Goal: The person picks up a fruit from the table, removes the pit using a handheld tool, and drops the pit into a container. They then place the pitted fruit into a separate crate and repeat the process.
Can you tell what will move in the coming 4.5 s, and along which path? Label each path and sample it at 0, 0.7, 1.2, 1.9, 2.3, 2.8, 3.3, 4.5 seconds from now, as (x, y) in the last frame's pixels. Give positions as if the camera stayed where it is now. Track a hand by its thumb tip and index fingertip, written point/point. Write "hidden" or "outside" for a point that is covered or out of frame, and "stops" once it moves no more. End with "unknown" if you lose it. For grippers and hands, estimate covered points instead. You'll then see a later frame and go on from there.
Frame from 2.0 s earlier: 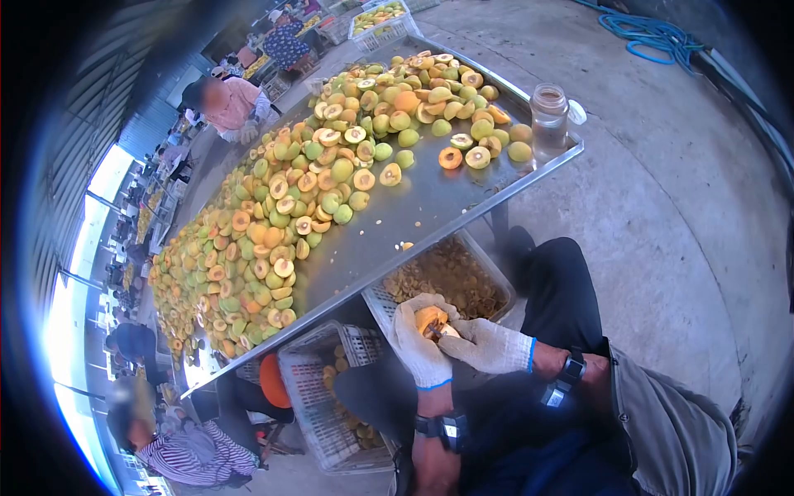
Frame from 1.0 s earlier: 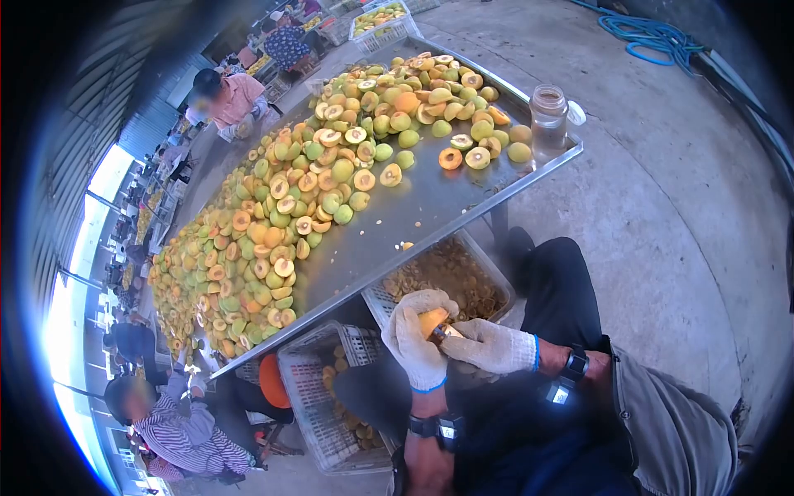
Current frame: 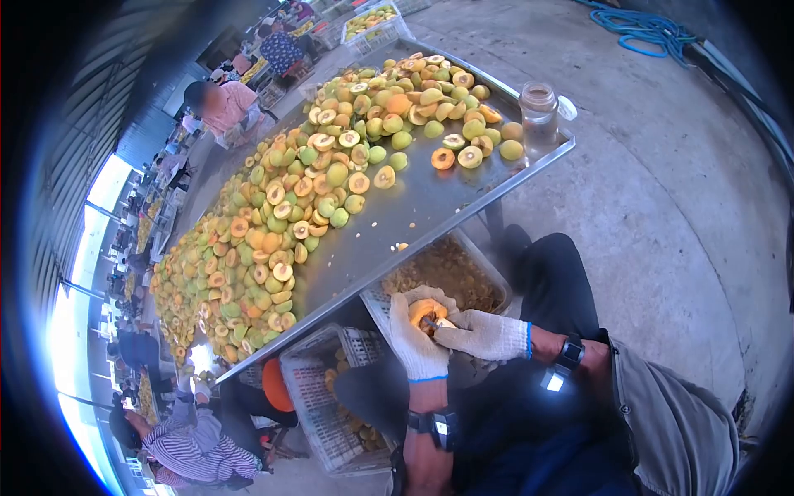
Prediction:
yellow-orange peach half: (427, 312) (422, 330) (450, 331) (441, 326) (421, 328) (412, 326) (421, 327) (416, 335)
pitting tool with pale wrapped handle: (444, 324) (439, 261) (427, 219) (434, 215) stops
small dark metal pitting scoop: (469, 177) (469, 177) (469, 177) (469, 177) (477, 175) (439, 320) (438, 328) (438, 341)
left hand: (395, 296)/(423, 294) (402, 322)/(417, 315) (443, 327)/(441, 322) (417, 318)/(435, 313) (395, 322)/(413, 313) (382, 323)/(402, 308) (390, 326)/(411, 309) (385, 331)/(409, 317)
right hand: (434, 332)/(446, 345) (439, 278)/(450, 263) (419, 223)/(426, 218) (489, 186)/(498, 178) (480, 183)/(482, 175) (440, 331)/(444, 319) (432, 340)/(444, 320) (425, 351)/(442, 338)

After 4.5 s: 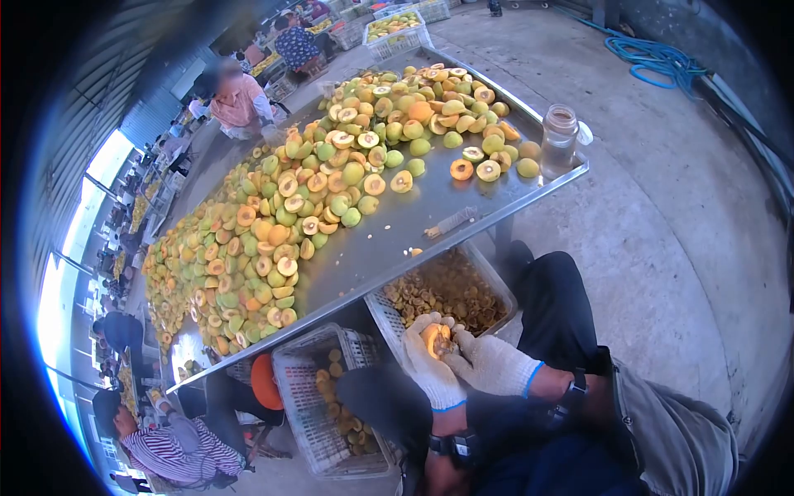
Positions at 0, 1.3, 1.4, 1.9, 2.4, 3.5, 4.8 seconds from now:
yellow-orange peach half: (435, 339) (435, 343) (435, 343) (428, 351) (433, 349) (449, 343) (462, 344)
small dark metal pitting scoop: (453, 346) (446, 351) (446, 351) (436, 360) (437, 359) (446, 352) (460, 352)
left hand: (405, 332)/(428, 320) (407, 333)/(436, 328) (405, 332)/(435, 327) (387, 339)/(427, 331) (403, 336)/(433, 333) (411, 322)/(452, 325) (446, 314)/(474, 335)
right hand: (445, 354)/(459, 343) (444, 367)/(451, 355) (445, 364)/(454, 351) (436, 378)/(445, 367) (443, 375)/(445, 378) (453, 373)/(457, 372) (462, 362)/(470, 376)

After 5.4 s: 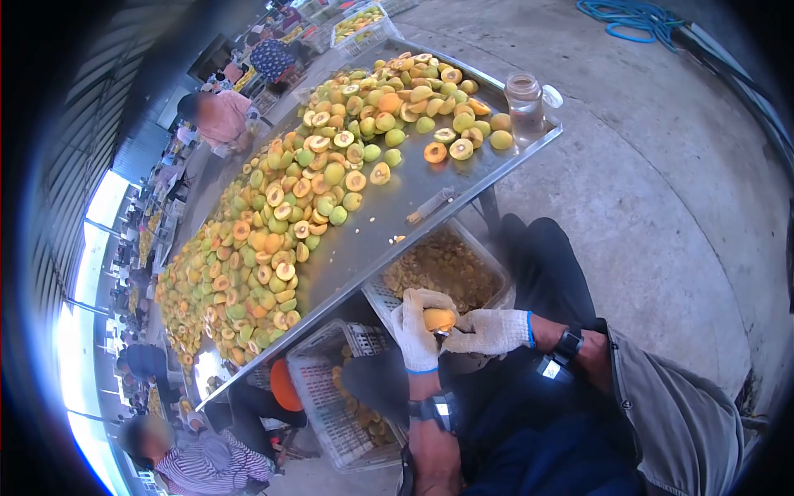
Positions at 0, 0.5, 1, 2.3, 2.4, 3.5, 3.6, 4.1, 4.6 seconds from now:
yellow-orange peach half: (439, 320) (429, 312) (372, 327) hidden hidden hidden hidden (444, 316) hidden
small dark metal pitting scoop: (445, 332) (440, 331) (444, 304) (437, 297) (439, 296) (447, 293) (449, 294) (438, 295) (471, 218)
peach pit with yellow flesh: hidden (440, 326) (439, 298) (425, 303) (429, 301) (433, 298) (435, 299) hidden hidden
left hand: (408, 291)/(445, 307) (390, 301)/(426, 294) (348, 328)/(364, 312) (435, 305)/(429, 301) (437, 305)/(436, 301) (443, 300)/(437, 292) (438, 302)/(438, 291) (412, 301)/(434, 291) (403, 293)/(403, 289)
right hand: (448, 345)/(459, 349) (446, 342)/(458, 349) (447, 318)/(461, 309) (450, 310)/(439, 289) (452, 310)/(440, 289) (456, 310)/(448, 286) (456, 310)/(447, 285) (457, 299)/(443, 283) (481, 224)/(476, 207)

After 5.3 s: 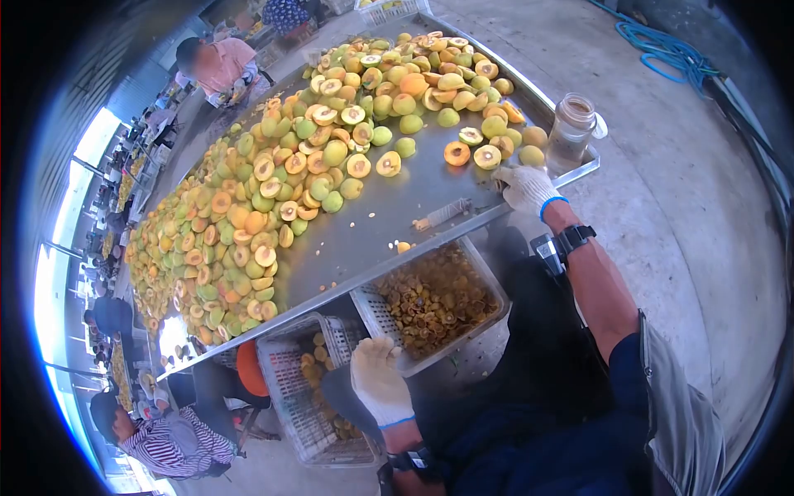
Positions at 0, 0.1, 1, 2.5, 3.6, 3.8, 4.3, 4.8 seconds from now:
pitting tool with pale wrapped handle: (442, 215) (442, 215) (439, 217) (418, 303) (407, 342) (408, 340) (422, 342) (418, 347)
small dark metal pitting scoop: (495, 184) (498, 185) hidden (478, 195) stops
orange peach half with dark center: (457, 154) (457, 154) (457, 154) (437, 298) (415, 322) (422, 318) (438, 307) (431, 317)
left hand: (356, 355)/(366, 344) (363, 359)/(373, 348) (406, 181)/(414, 183) (393, 315)/(409, 297) (355, 336)/(384, 311) (362, 330)/(391, 312) (373, 321)/(404, 312) (369, 320)/(405, 318)
right hand: (511, 189)/(502, 182) (511, 190)/(502, 183) (458, 218)/(455, 209) (431, 312)/(429, 300) (417, 355)/(418, 335) (416, 353)/(419, 327) (425, 353)/(431, 324) (424, 358)/(428, 330)

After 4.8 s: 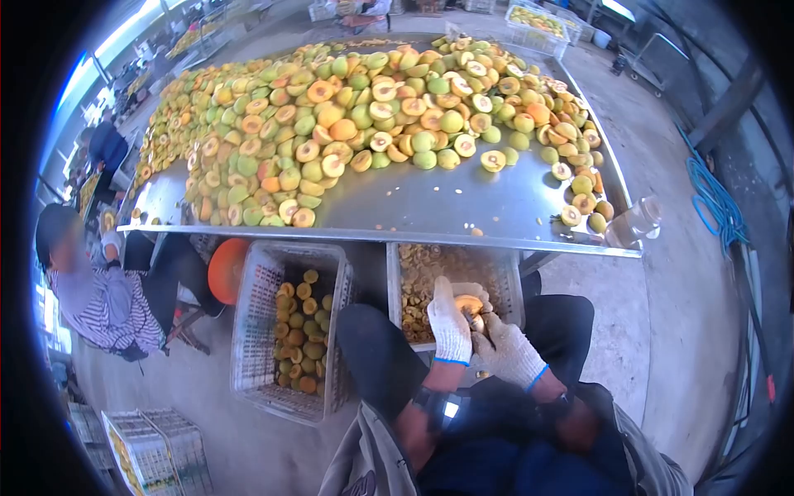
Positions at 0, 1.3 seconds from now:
pitting tool with pale wrapped handle: (476, 322) (512, 290)
orange peach half with dark center: (468, 306) (457, 276)
left hand: (438, 278)/(473, 292) (441, 261)/(455, 259)
right hand: (477, 334)/(484, 313) (512, 281)/(502, 296)

